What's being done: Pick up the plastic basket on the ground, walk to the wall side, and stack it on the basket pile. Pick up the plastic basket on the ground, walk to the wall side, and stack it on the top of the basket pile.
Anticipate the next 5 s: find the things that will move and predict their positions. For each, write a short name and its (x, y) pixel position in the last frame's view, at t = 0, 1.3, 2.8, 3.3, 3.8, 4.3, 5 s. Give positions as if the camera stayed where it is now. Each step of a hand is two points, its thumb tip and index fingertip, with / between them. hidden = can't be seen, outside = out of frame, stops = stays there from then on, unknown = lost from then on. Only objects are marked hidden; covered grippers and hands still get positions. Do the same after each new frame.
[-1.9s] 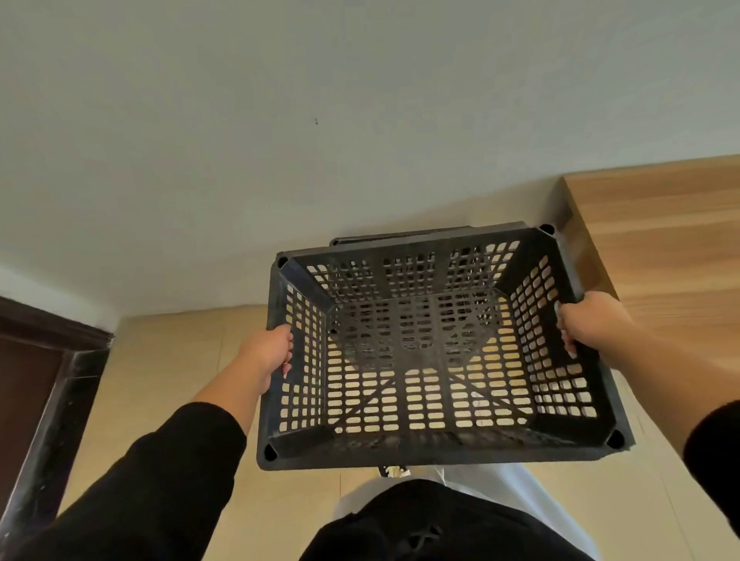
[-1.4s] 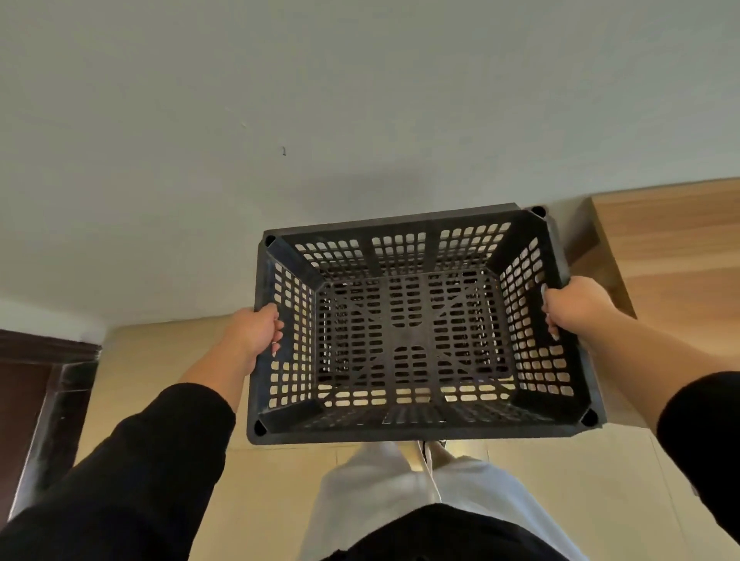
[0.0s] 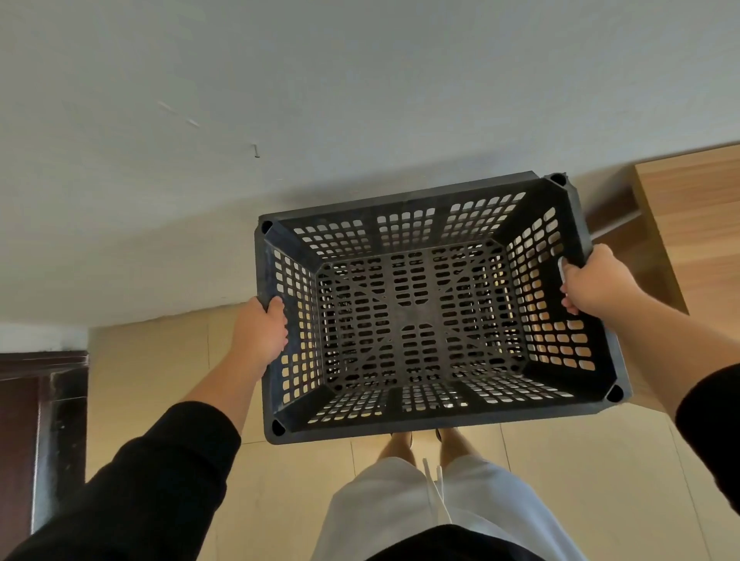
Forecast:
black plastic basket: (425, 310) (424, 329) hidden hidden hidden hidden hidden
left hand: (275, 297)/(281, 310) (353, 293)/(346, 264) outside outside outside unknown
right hand: (563, 265)/(574, 260) (585, 333)/(622, 293) outside outside outside outside outside

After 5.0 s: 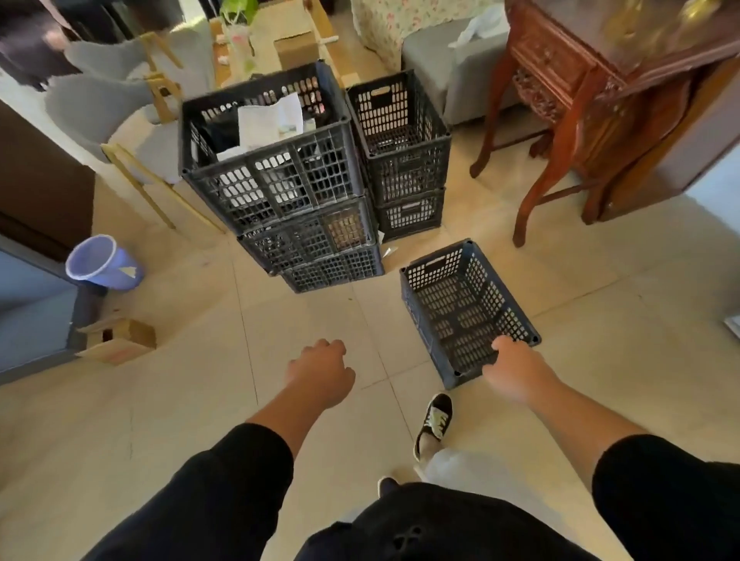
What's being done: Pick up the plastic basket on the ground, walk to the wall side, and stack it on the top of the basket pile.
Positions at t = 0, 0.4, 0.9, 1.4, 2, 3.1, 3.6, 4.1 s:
black plastic basket: (465, 312) (465, 312) (465, 312) (465, 312) (465, 312) (463, 305) (480, 285) (507, 357)
left hand: (348, 365)/(342, 347) (406, 271)/(401, 262) (450, 218)/(449, 216) (438, 206)/(436, 206) (435, 250)/(428, 250) (449, 241)/(445, 244) (486, 194)/(473, 202) (568, 239)/(545, 243)
right hand: (485, 364)/(495, 347) (516, 293)/(526, 289) (544, 285)/(555, 288) (517, 293)/(530, 304) (490, 346)/(496, 358) (505, 354)/(504, 362) (521, 360)/(517, 372) (517, 497)/(508, 512)

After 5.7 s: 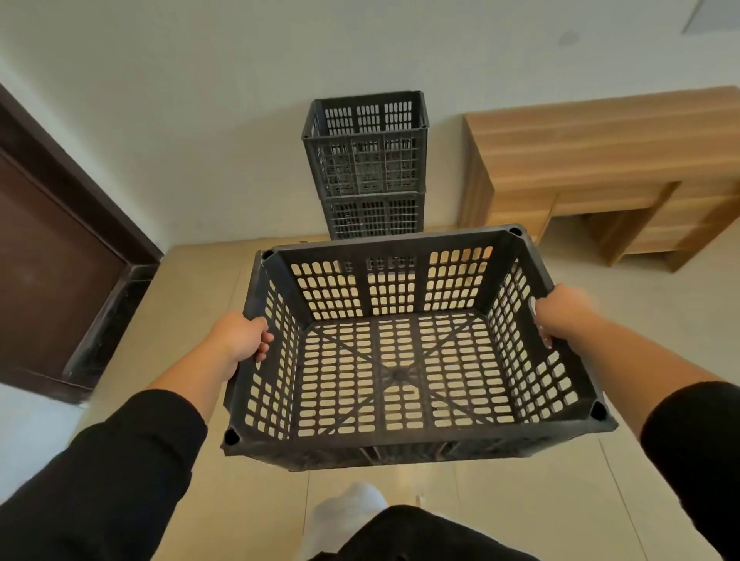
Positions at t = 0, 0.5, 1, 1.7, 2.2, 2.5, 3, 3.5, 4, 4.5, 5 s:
black plastic basket: (405, 359) (371, 205) (371, 122) (360, 78) (366, 71) (369, 83) (366, 83) (365, 85) stops
left hand: (262, 324)/(269, 338) (252, 162)/(258, 171) (268, 81)/(271, 81) (276, 38)/(279, 40) (289, 33)/(292, 33) (293, 38)/(297, 38) (291, 44)/(295, 45) (293, 44)/(296, 47) (292, 42)/(294, 49) (291, 38)/(292, 43) (300, 30)/(297, 26)

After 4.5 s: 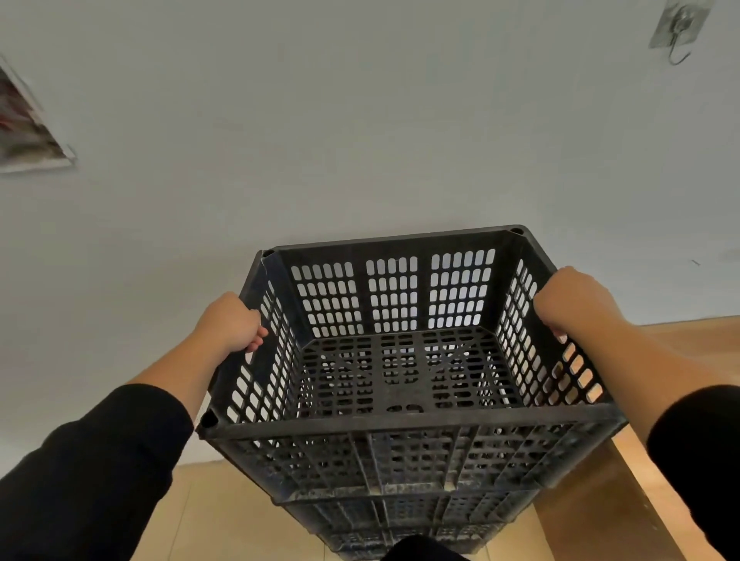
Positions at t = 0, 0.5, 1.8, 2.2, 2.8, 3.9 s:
left hand: (252, 313)/(255, 318) (273, 314)/(266, 292) (377, 336)/(373, 307) (299, 295)/(286, 264) (303, 298)/(292, 271) (380, 289)/(373, 234)
right hand: (560, 310)/(560, 307) (489, 307)/(518, 288) (423, 346)/(430, 330) (503, 271)/(515, 236) (497, 284)/(513, 246) (423, 275)/(423, 227)

